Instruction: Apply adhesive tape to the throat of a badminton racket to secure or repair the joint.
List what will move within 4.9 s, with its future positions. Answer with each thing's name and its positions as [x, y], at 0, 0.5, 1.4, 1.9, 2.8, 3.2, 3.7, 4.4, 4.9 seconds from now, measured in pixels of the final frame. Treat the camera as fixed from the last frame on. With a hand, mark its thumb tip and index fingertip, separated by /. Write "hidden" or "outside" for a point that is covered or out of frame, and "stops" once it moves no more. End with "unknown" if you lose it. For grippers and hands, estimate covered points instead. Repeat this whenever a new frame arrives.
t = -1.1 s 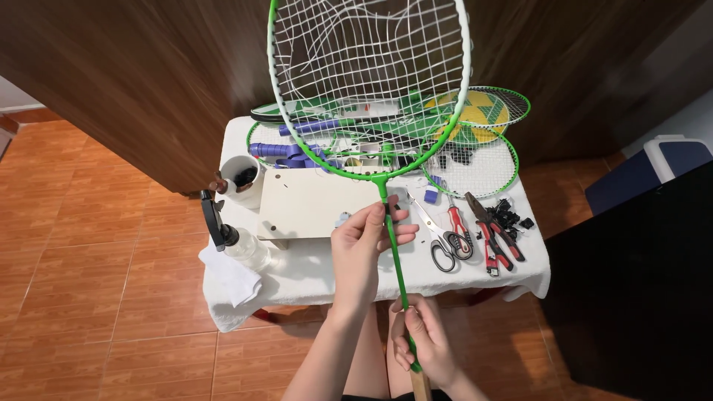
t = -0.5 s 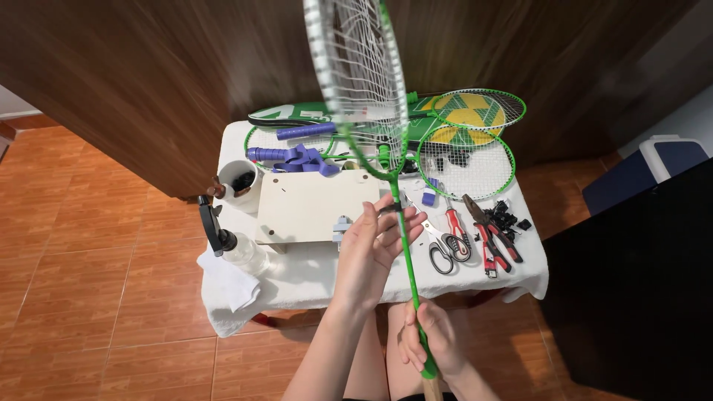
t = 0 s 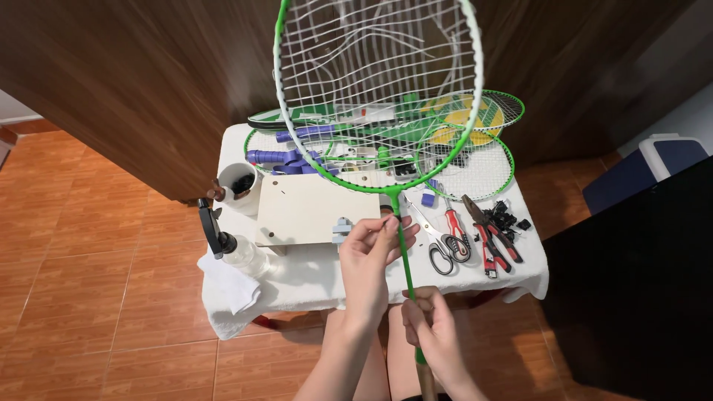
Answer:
green and white badminton racket with broken strings and bare wooden handle: [394, 194] [379, 198] [376, 180] [385, 185] [452, 179] [442, 178] [392, 186] [393, 193] [405, 207]
short strip of black tape: [396, 218] [383, 221] [374, 206] [375, 208] [371, 207] [395, 220] [423, 245] [477, 224] [507, 215]
left hand: [394, 224]/[399, 220] [374, 223]/[380, 224] [358, 209]/[370, 211] [358, 209]/[377, 212] [345, 210]/[357, 210] [370, 221]/[384, 225] [420, 248]/[416, 232] [439, 287]/[423, 238] [411, 270]/[401, 238]
right hand: [409, 305]/[408, 297] [422, 306]/[402, 315] [396, 298]/[401, 287] [417, 290]/[395, 296] [448, 287]/[425, 297] [444, 282]/[422, 284] [455, 244]/[435, 227] [484, 221]/[481, 214] [512, 216]/[512, 213]

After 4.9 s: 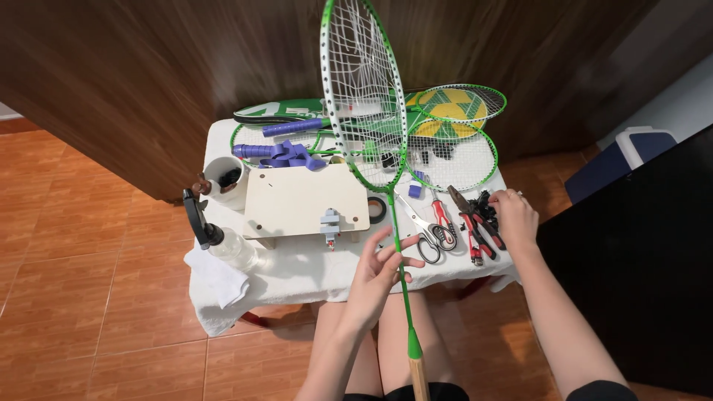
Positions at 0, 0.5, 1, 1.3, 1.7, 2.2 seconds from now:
green and white badminton racket with broken strings and bare wooden handle: [390, 192] [334, 181] [374, 239] [429, 248] [406, 199] [358, 163]
left hand: [397, 252]/[387, 223] [317, 242]/[330, 219] [313, 286]/[339, 255] [347, 334]/[358, 309] [330, 329]/[323, 330] [385, 293]/[382, 274]
right hand: [495, 203]/[495, 200] [490, 196]/[493, 192] [526, 202]/[482, 192] [581, 173]/[544, 176] [581, 119]/[521, 109] [365, 252]/[369, 227]

